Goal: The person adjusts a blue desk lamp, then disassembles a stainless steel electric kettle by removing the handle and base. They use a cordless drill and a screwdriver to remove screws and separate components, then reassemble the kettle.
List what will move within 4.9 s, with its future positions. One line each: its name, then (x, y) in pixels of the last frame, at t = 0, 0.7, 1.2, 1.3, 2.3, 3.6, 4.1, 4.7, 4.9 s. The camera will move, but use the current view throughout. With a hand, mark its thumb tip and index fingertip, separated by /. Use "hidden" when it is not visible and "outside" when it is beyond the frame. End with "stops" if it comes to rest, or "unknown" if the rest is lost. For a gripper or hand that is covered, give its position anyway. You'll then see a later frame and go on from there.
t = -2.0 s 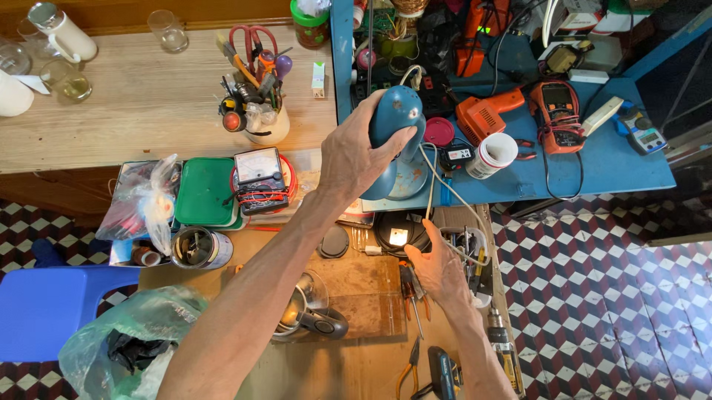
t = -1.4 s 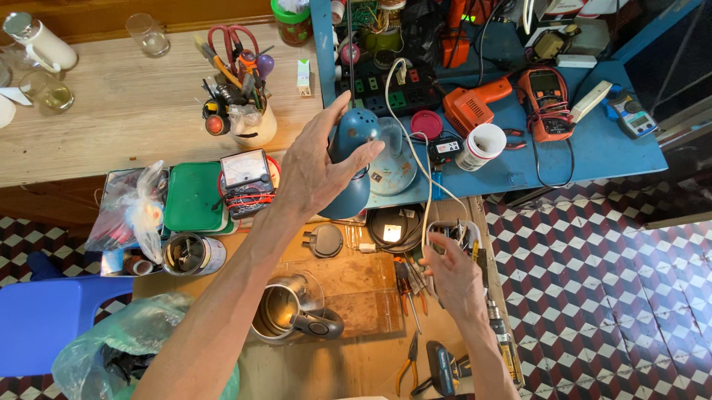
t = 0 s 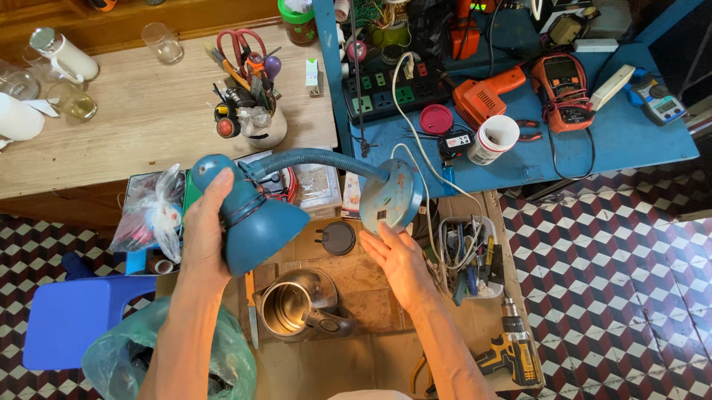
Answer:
blue gooseneck desk lamp: (261, 211) (271, 217) (270, 222) (270, 223) (260, 236) (249, 232) stops
left hand: (224, 174)/(247, 182) (237, 205)/(250, 212) (244, 213)/(250, 216) (244, 213)/(251, 217) (237, 226)/(245, 228) (227, 217)/(226, 210) (225, 217)/(222, 209) (229, 216)/(228, 212) (229, 214)/(228, 210)
right hand: (390, 225)/(376, 220) (380, 224)/(372, 221) (369, 228)/(363, 217) (369, 229)/(362, 219) (368, 234)/(360, 221) (374, 240)/(367, 223) (372, 241)/(365, 223) (378, 238)/(369, 222) (378, 237)/(368, 221)

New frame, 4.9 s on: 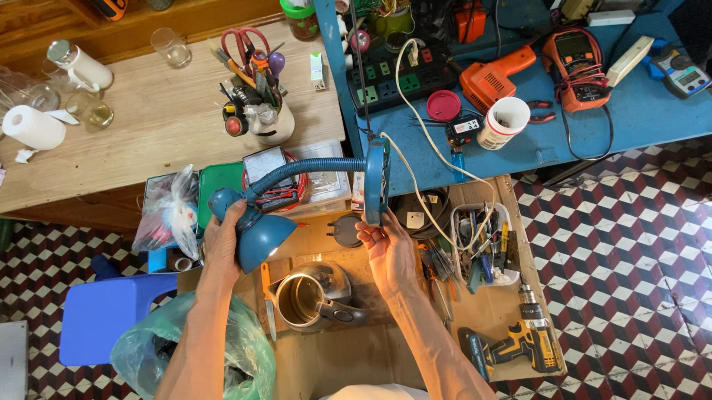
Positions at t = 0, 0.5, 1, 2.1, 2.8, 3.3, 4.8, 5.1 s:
blue gooseneck desk lamp: (261, 219) (273, 226) (281, 236) (295, 222) (293, 223) (293, 225) (333, 162) (390, 133)
left hand: (240, 202)/(240, 199) (250, 210)/(260, 216) (258, 218)/(269, 221) (266, 209)/(279, 213) (268, 207)/(279, 214) (268, 211)/(278, 217) (336, 133)/(297, 112) (411, 125)/(382, 82)
right hand: (387, 218)/(377, 203) (384, 210)/(376, 202) (380, 212)/(375, 203) (416, 162)/(387, 167) (415, 156)/(397, 167) (401, 176)/(393, 173) (447, 211)/(443, 216) (464, 193)/(457, 193)

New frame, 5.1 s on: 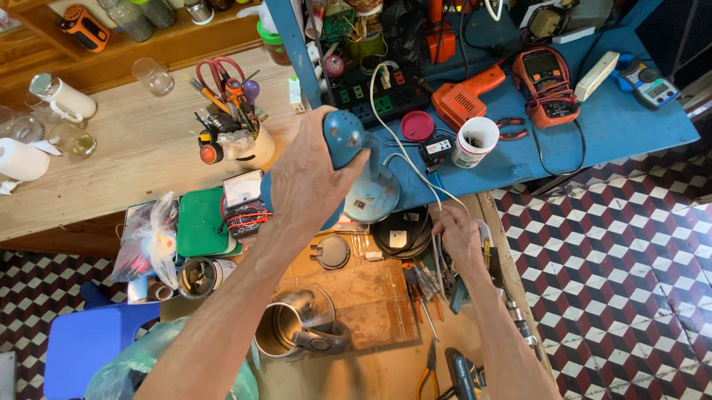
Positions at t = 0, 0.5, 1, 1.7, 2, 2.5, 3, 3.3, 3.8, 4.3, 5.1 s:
blue gooseneck desk lamp: (347, 161) (355, 154) (325, 168) (337, 161) (333, 177) (321, 174) (325, 160) (325, 156) (318, 180) (343, 148) (289, 237)
left hand: (368, 152)/(335, 112) (372, 135)/(335, 93) (340, 150)/(322, 102) (348, 151)/(321, 102) (350, 160)/(322, 117) (349, 154)/(319, 116) (367, 123)/(354, 126) (364, 116)/(352, 141) (344, 149)/(343, 163) (251, 144)/(257, 120) (207, 344)/(208, 327)
right hand: (442, 212)/(435, 212) (433, 213)/(432, 208) (409, 208)/(423, 184) (372, 209)/(387, 176) (372, 215)/(382, 181) (367, 212)/(379, 175) (366, 215)/(379, 178) (366, 213)/(379, 178) (368, 214)/(380, 178) (379, 204)/(389, 168) (321, 343)/(326, 319)

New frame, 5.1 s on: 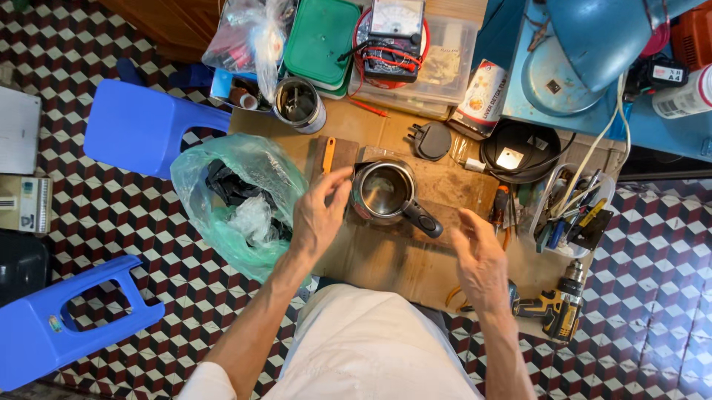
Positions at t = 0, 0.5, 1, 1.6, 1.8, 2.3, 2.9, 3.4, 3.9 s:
stainless steel electric kettle: (385, 190) (382, 192) (383, 191) (382, 192) (380, 189) (370, 169) (385, 196) (389, 199) (412, 217)
curved black kettle handle cover: (423, 219) (417, 220) (419, 225) (421, 226) (420, 224) (447, 206) (477, 280) (476, 278) (481, 232)
left hand: (349, 183)/(349, 168) (406, 227)/(406, 200) (398, 225)/(402, 207) (399, 224)/(402, 207) (396, 220)/(397, 208) (377, 195)/(383, 182) (399, 228)/(404, 216) (401, 231)/(406, 219) (461, 295)/(454, 260)
right hand: (454, 233)/(463, 213) (419, 239)/(430, 215) (420, 242)/(434, 222) (423, 245)/(434, 225) (419, 242)/(432, 225) (441, 231)/(458, 212) (497, 265)/(474, 267) (494, 268)/(467, 264) (504, 221)/(490, 220)

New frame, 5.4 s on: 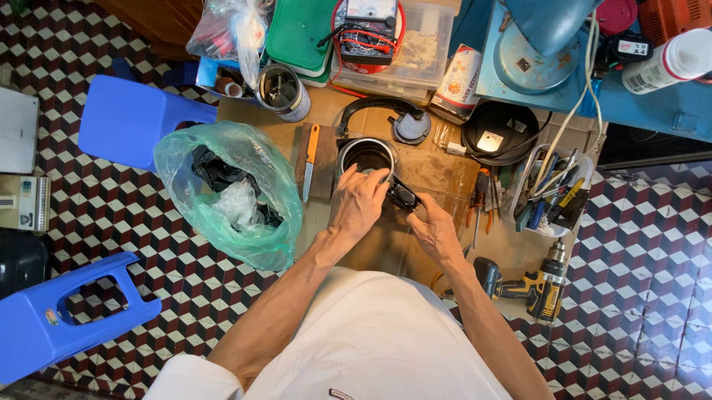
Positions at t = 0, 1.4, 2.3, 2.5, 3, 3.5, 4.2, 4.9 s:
small black kettle switch cap: (404, 197) (415, 202) (409, 193) (410, 198) (408, 199) (406, 194) (436, 171) (591, 139)
left hand: (386, 186)/(385, 173) (408, 213)/(421, 185) (392, 199)/(397, 178) (397, 208)/(402, 185) (403, 209)/(405, 184) (400, 207)/(404, 184) (429, 181)/(435, 162) (478, 188)/(486, 150)
right hand: (406, 215)/(409, 196) (417, 218)/(426, 192) (406, 204)/(418, 190) (421, 204)/(424, 200) (421, 199)/(428, 197) (410, 194)/(411, 190) (447, 166)/(441, 163) (602, 143)/(607, 133)

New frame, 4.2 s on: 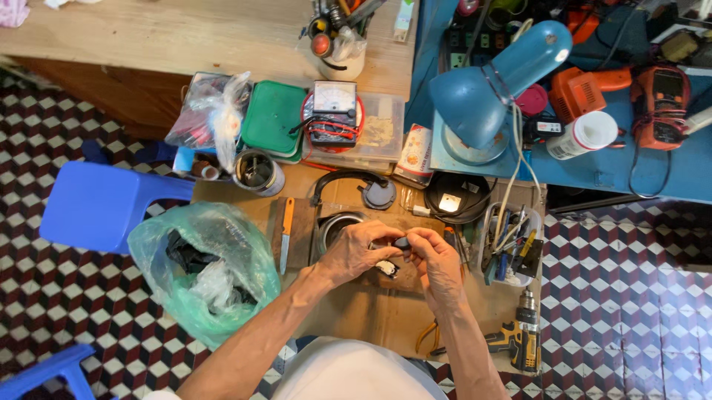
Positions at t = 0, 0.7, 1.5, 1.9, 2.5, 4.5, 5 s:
small black kettle switch cap: (403, 242) (530, 204) (532, 171) (535, 146) (539, 96) stops
small black box with white label: (544, 129) (544, 129) (544, 129) (544, 129) (536, 129) (643, 155) (643, 155)
orange soldering gun: (582, 91) (582, 91) (582, 91) (582, 91) (582, 91) (588, 88) (631, 80)
left hand: (397, 256)/(401, 237) (441, 259)/(442, 225) (432, 266)/(433, 242) (435, 268)/(435, 243) (427, 268)/(426, 245) unknown
right hand: (412, 239)/(407, 235) (538, 208)/(540, 199) (547, 165)/(553, 149) (569, 144)/(568, 136) (543, 135)/(544, 118) (563, 115)/(592, 103) (603, 104)/(640, 94)

